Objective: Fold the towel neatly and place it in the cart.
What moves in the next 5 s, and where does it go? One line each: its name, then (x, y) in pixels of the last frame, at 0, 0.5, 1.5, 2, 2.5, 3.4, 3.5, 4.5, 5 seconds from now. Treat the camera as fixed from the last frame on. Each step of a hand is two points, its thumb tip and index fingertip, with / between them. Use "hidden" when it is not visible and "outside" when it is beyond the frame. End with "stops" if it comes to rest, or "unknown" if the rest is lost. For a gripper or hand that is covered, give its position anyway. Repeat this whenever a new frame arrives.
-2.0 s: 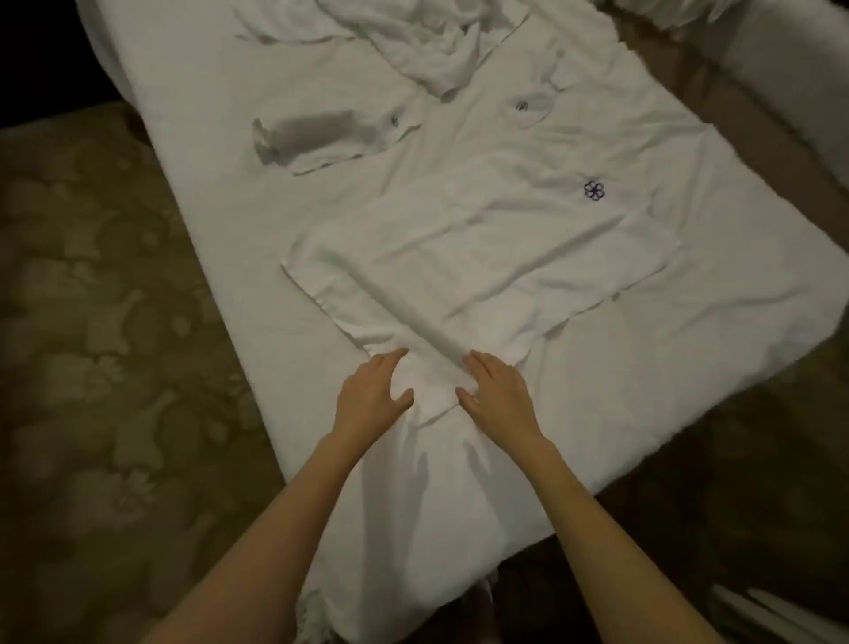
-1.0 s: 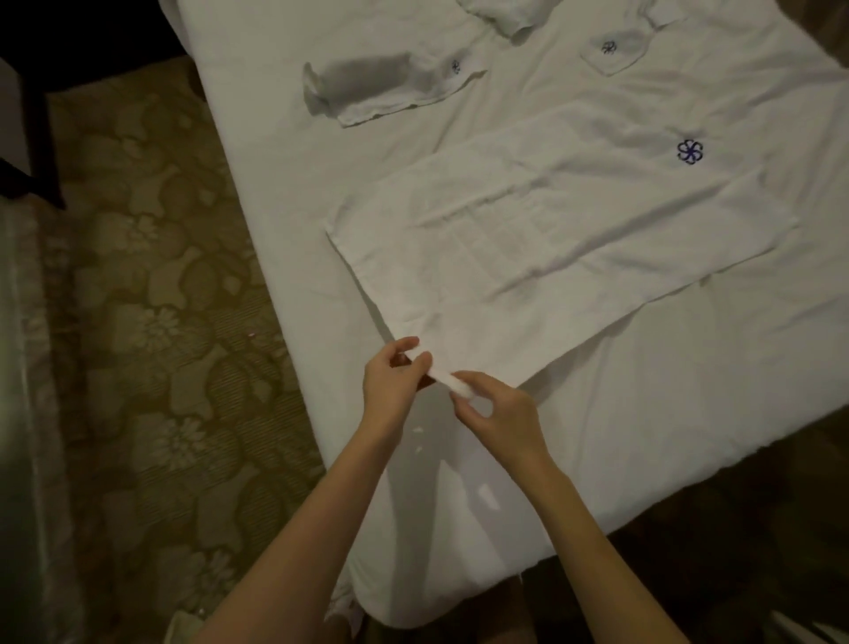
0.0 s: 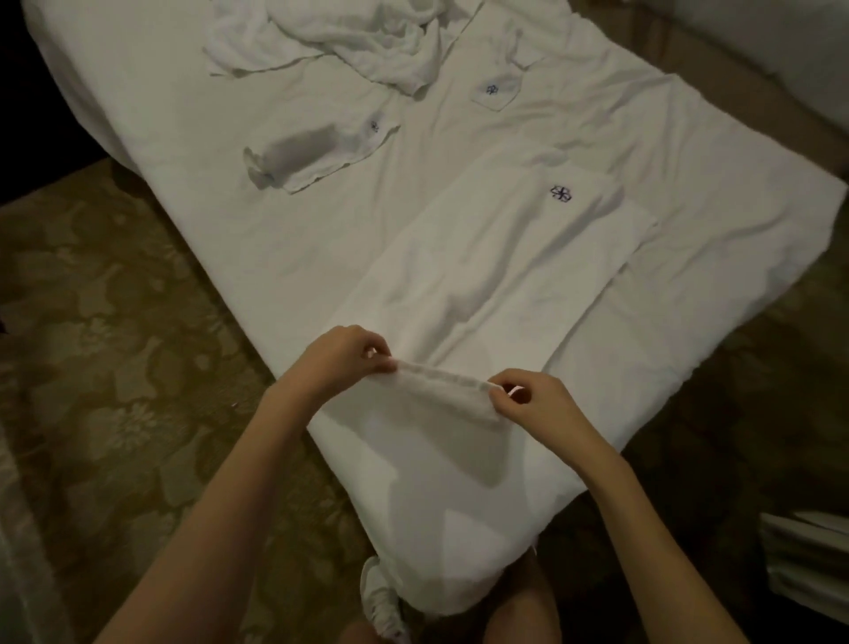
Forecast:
white hand towel with blue flower: (484, 279) (537, 251) (544, 240) (544, 240) (560, 234) (557, 226) (560, 225) (590, 269) (576, 217)
left hand: (395, 358)/(387, 358) (534, 208)/(535, 205) (531, 174)/(535, 167) (517, 142)/(521, 124) (514, 155)/(487, 154) (450, 206)/(433, 185) (473, 223)/(453, 201) (601, 374)/(591, 363) (508, 248)/(517, 244)
right hand: (490, 389)/(481, 397) (615, 238)/(614, 239) (624, 211)/(625, 210) (636, 215)/(635, 214) (668, 208)/(666, 204) (610, 299)/(610, 279) (614, 294)/(616, 276) (708, 288)/(708, 276) (679, 194)/(672, 187)

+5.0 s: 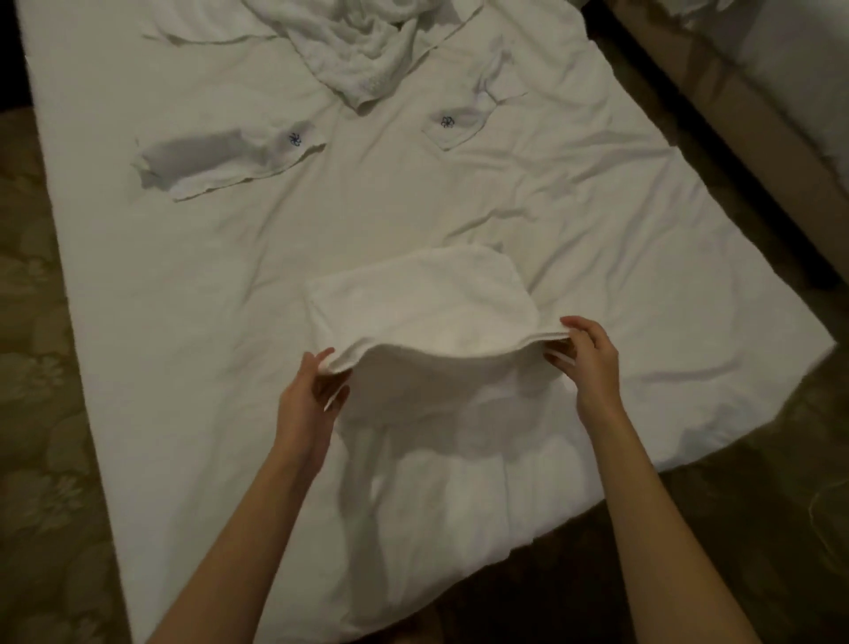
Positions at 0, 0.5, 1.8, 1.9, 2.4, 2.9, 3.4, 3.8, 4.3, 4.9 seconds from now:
white hand towel with blue flower: (431, 332) (421, 310) (417, 313) (418, 313) (434, 309) (439, 319) (468, 334) (569, 512) outside outside
left hand: (322, 358)/(339, 354) (308, 276)/(318, 288) (340, 348)/(315, 349) (340, 347)/(314, 346) (364, 336)/(333, 297) (434, 273)/(410, 265) (453, 292)/(471, 261) (575, 462)/(614, 418) outside outside
right hand: (571, 333)/(562, 323) (501, 250)/(497, 239) (501, 298)/(522, 300) (496, 312)/(519, 299) (502, 322)/(552, 314) (474, 318)/(506, 310) (502, 348)/(548, 322) (630, 557)/(659, 549) outside outside

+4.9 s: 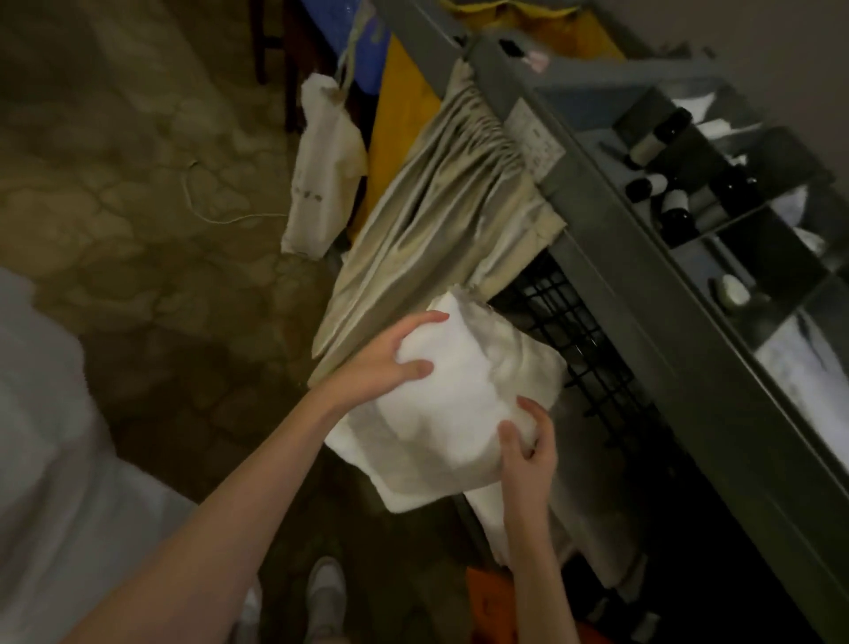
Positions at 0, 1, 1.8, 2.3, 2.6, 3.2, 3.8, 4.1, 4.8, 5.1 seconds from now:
white hand towel with blue flower: (444, 405) (521, 360) (531, 369) (513, 375) (496, 385) (442, 415) (439, 424) (464, 411) (487, 390) (496, 381)
left hand: (433, 359)/(447, 313) (521, 311)/(539, 267) (510, 321)/(515, 282) (498, 346)/(516, 305) (480, 346)/(499, 313) (432, 371)/(454, 336) (432, 368)/(457, 333) (486, 336)/(519, 299) (474, 322)/(506, 296) (492, 301)/(529, 277)
right hand: (505, 424)/(518, 397) (583, 371)/(594, 356) (609, 357)/(610, 336) (580, 374)/(570, 373) (555, 394)/(547, 384) (524, 423)/(515, 405) (531, 437)/(536, 404) (563, 416)/(587, 384) (547, 388)/(570, 357) (573, 380)/(597, 353)

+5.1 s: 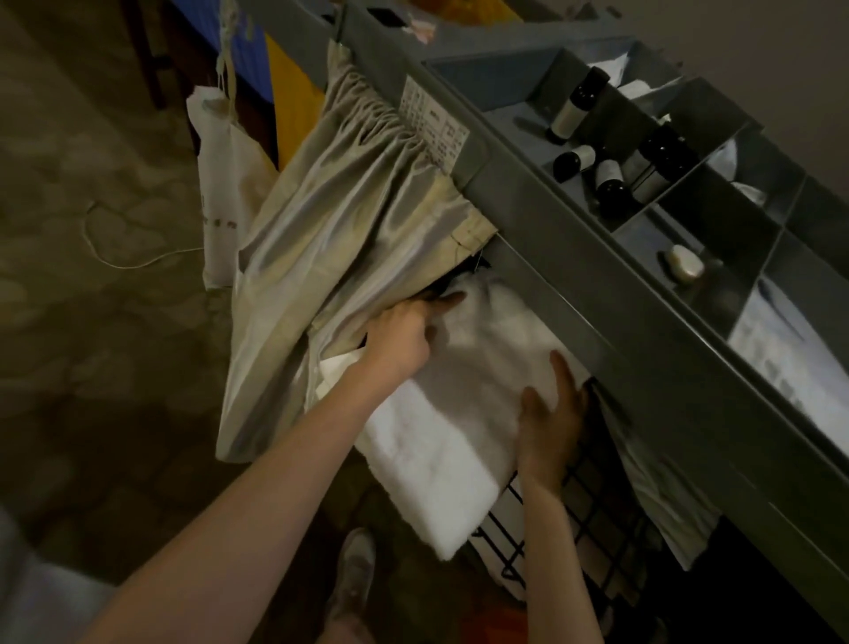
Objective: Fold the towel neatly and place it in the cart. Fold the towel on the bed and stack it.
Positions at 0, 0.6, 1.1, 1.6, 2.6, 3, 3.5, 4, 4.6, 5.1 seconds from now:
white hand towel with blue flower: (451, 405) (467, 376) (484, 353) (452, 374) (452, 374) hidden hidden hidden hidden hidden
left hand: (429, 316)/(465, 282) (432, 321)/(441, 290) (458, 368)/(460, 326) (394, 452)/(392, 401) unknown
right hand: (533, 389)/(554, 353) (504, 387)/(520, 359) (464, 400)/(494, 364) (454, 441)/(470, 395) unknown

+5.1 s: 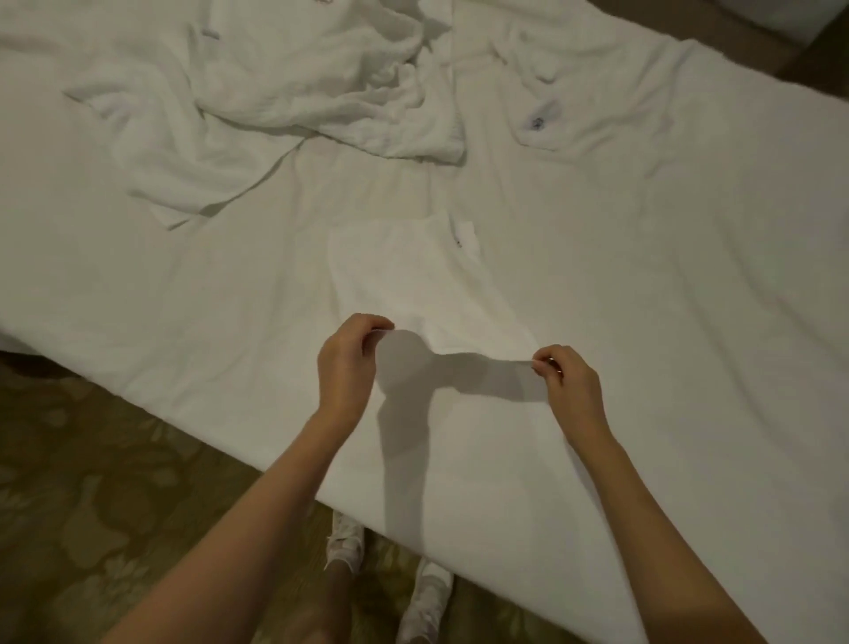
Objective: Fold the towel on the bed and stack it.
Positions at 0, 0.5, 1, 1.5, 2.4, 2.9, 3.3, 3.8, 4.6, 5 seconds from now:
small white washcloth with blue flower: (424, 292) (480, 378) (474, 348) (469, 339) (468, 317) (430, 321) (424, 325) (421, 327) (531, 331) (541, 336)
left hand: (375, 331)/(387, 325) (418, 447)/(422, 449) (396, 312)/(403, 313) (391, 282)/(395, 286) (394, 328)/(399, 308) (394, 298)/(397, 331) (385, 321)/(389, 315) (380, 302)/(383, 299) (496, 306)/(486, 281) (424, 240)/(426, 216)
right hand: (540, 365)/(532, 368) (601, 456)/(589, 446) (564, 315)/(558, 309) (530, 288)/(527, 284) (539, 318)/(546, 301) (400, 336)/(395, 328) (439, 324)/(441, 304) (434, 308)/(453, 287) (548, 327)/(573, 305) (497, 266)/(503, 247)

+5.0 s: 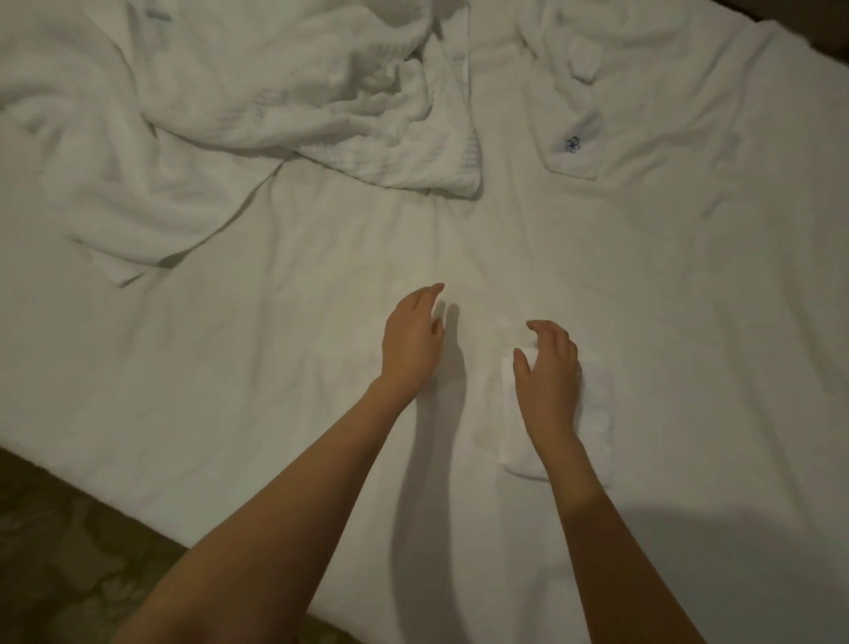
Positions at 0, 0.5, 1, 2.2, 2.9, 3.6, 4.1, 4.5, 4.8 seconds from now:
white waffle-textured towel: (338, 100) (338, 100) (338, 100) (440, 227) (391, 155) outside (15, 63) stops
white hand towel with red flower: (139, 179) (139, 179) (144, 160) (308, 312) stops
left hand: (431, 315)/(435, 280) (199, 224)/(202, 192) (175, 216)/(183, 219) (342, 346)/(341, 322) outside unknown
right hand: (520, 350)/(528, 325) (300, 227)/(299, 203) (248, 206)/(243, 204) (424, 389)/(427, 361) (270, 21)/(271, 6) unknown

